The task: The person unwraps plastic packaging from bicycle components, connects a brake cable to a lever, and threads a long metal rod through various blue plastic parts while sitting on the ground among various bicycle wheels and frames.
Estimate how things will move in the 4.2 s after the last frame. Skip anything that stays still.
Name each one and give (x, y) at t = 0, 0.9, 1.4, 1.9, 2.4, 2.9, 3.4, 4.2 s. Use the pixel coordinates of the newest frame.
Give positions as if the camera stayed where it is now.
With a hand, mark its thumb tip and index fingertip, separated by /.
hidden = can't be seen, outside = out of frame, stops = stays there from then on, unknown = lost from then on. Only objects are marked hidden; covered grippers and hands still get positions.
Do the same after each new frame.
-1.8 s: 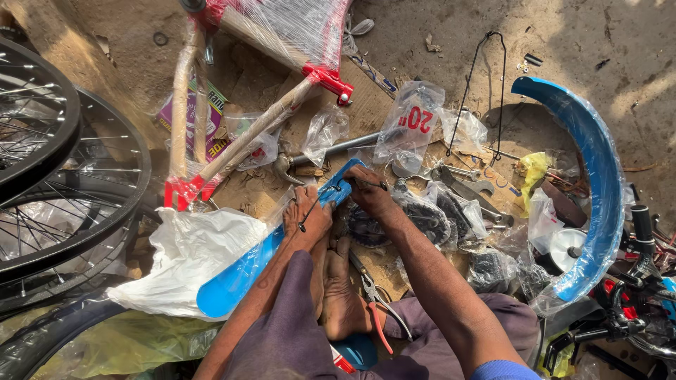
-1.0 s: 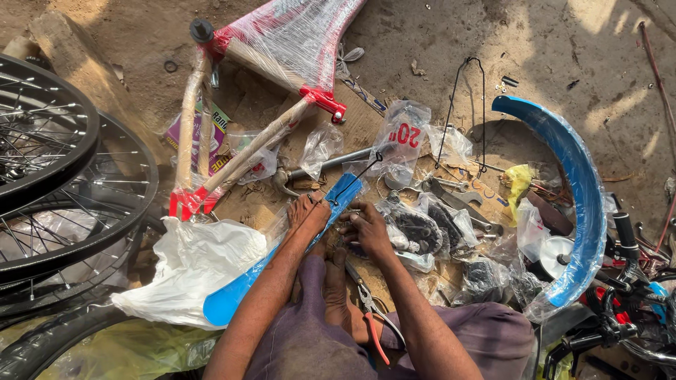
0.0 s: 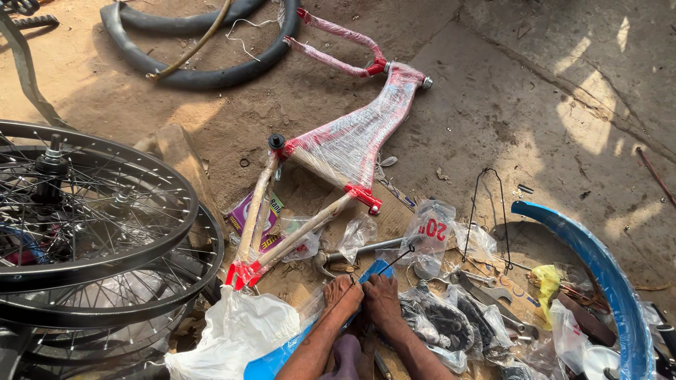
short blue plastic mudguard: (308, 332) (318, 328) stops
black wire mudguard stay: (370, 277) (378, 274) stops
right hand: (366, 295)/(364, 289) (372, 290)/(372, 284) (370, 289)/(372, 283) (373, 288)/(373, 283) (374, 288)/(375, 280) (374, 287)/(372, 280) stops

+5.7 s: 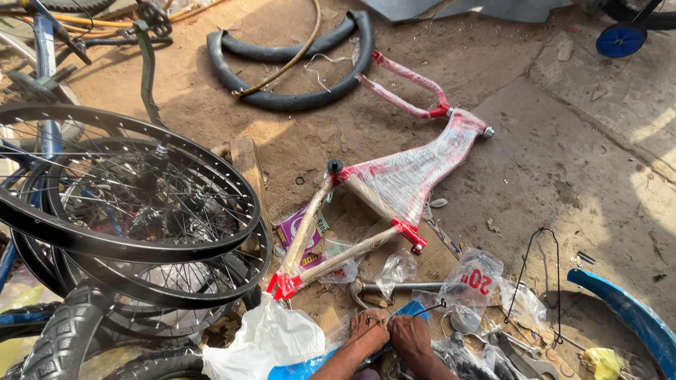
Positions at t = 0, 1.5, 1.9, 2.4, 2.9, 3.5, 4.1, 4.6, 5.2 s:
short blue plastic mudguard: (333, 354) (416, 377) outside outside (386, 362) (404, 379) outside stops
black wire mudguard stay: (407, 318) hidden outside outside outside outside outside stops
red-handled pliers: hidden outside outside outside outside outside (402, 373) (393, 360) (393, 362)
left hand: (386, 322)/(385, 322) (440, 334)/(441, 320) (378, 355)/(390, 333) (381, 344)/(381, 335) (362, 313)/(354, 314) (382, 327)/(379, 322) (389, 333)/(387, 330) (389, 335)/(385, 333) (388, 334)/(383, 335)
right hand: (397, 329)/(398, 334) outside outside/(423, 378) outside outside outside outside outside/(382, 376) outside/(397, 373)

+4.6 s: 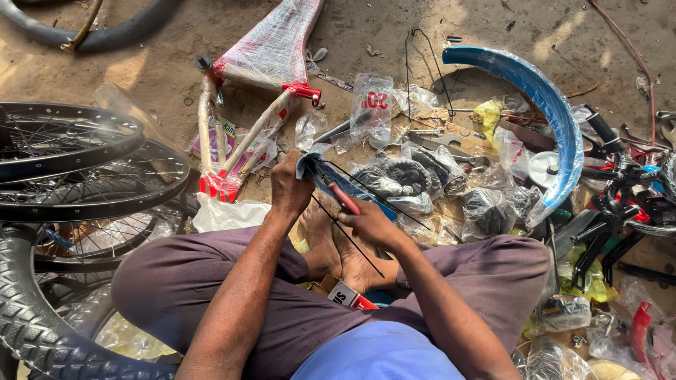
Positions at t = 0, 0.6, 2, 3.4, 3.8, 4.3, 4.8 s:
black wire mudguard stay: (364, 211) (366, 213) (390, 220) (384, 220) (386, 216) stops
red-handled pliers: (336, 190) (337, 191) (342, 192) (345, 193) (348, 193) (347, 194) (352, 198)
left hand: (309, 162)/(304, 162) (310, 163)/(305, 165) (315, 165)/(311, 166) (319, 166)/(316, 165) (320, 167)/(315, 165) stops
right hand: (338, 218)/(331, 204) (344, 223)/(340, 195) (359, 209)/(351, 176) (348, 215)/(343, 180) (353, 221)/(347, 190) (352, 226)/(345, 196) (359, 215)/(357, 185)

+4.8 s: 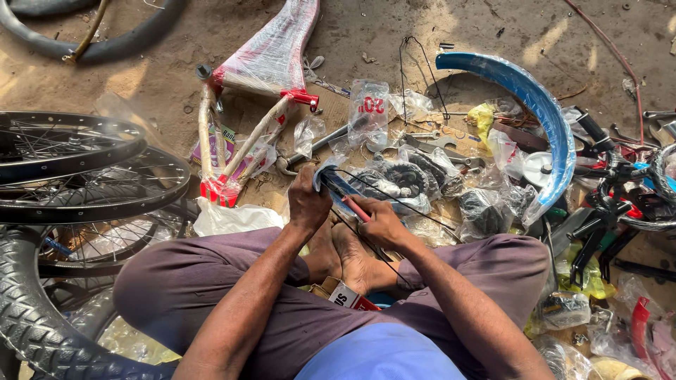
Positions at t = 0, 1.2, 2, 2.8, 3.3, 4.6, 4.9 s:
short blue plastic mudguard: (343, 190) (357, 199) (371, 201) (363, 228) (348, 199) (445, 172) (413, 175)
black wire mudguard stay: (389, 216) (396, 236) (396, 234) (407, 234) (402, 132) (540, 122) (354, 105)
red-handled pliers: (351, 203) (354, 212) (358, 213) (440, 202) hidden hidden (433, 249)
left hand: (322, 176)/(317, 173) (332, 184)/(332, 175) (334, 191)/(336, 179) (368, 198)/(360, 173) (333, 123)/(319, 131) (505, 302)/(575, 299) (420, 218)/(428, 191)
right hand: (358, 218)/(356, 189) (354, 222)/(362, 194) (359, 224)/(363, 203) (430, 219)/(439, 220) (401, 227)/(405, 209) (543, 328)/(563, 330) (556, 216)/(560, 215)

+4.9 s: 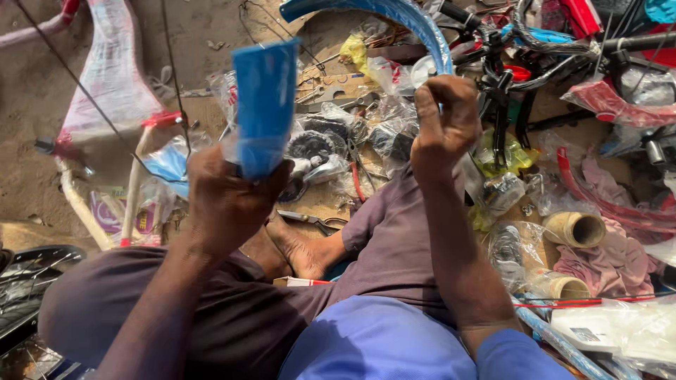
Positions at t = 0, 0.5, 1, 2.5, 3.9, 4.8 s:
short blue plastic mudguard: (251, 132) (143, 159) (140, 152) (249, 189) (310, 222) (317, 184)
black wire mudguard stay: (121, 95) (200, 124) (54, 193) (189, 174) (248, 194) (215, 183)
large metal scissors: (315, 221) (310, 210) (305, 199) (291, 187) (369, 109) (356, 86)
left hand: (286, 170)/(277, 140) (102, 133)/(131, 92) (164, 140)/(148, 102) (220, 142)/(282, 143) (320, 160)/(345, 186) (326, 160)/(345, 171)
right hand: (420, 94)/(424, 90) (314, 221)/(312, 218) (316, 194)/(324, 184) (330, 180)/(337, 174) (357, 177)/(350, 171) (356, 165)/(348, 154)

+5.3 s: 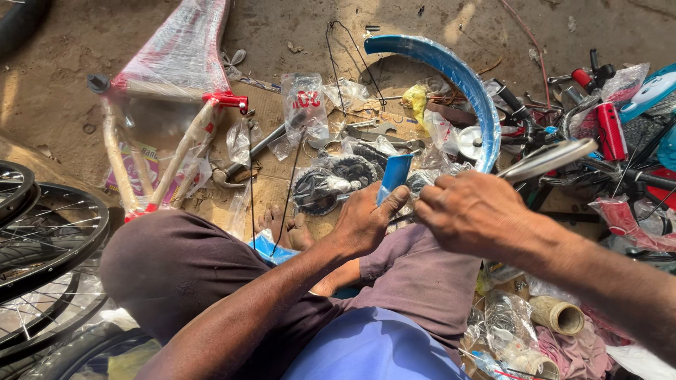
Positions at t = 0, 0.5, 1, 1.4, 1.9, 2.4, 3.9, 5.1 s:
short blue plastic mudguard: (375, 216) (363, 205) (356, 203) (358, 208) (371, 169) (607, 254) (632, 276) hidden
black wire mudguard stay: (271, 190) (266, 190) (263, 185) (257, 174) (368, 140) hidden hidden hidden
large metal scissors: (491, 179) (476, 227) (451, 259) (448, 248) (398, 239) (360, 232) stops
long blue plastic mudguard: (463, 76) (463, 76) (463, 76) (463, 76) (463, 76) (463, 76) (547, 68) (386, 193)
left hand: (407, 191)/(396, 205) (388, 171)/(379, 193) (380, 162)/(372, 187) (388, 170)/(376, 184) (337, 142)/(368, 139) (366, 135)/(397, 142) (330, 140)/(305, 92) (334, 207)/(333, 155)
right hand: (429, 212)/(434, 206) (418, 233)/(419, 223) (407, 237)/(413, 225) (423, 231)/(419, 218) (364, 243)/(381, 206) (548, 306)/(564, 308) (491, 203)/(494, 196) (401, 195)/(395, 162)

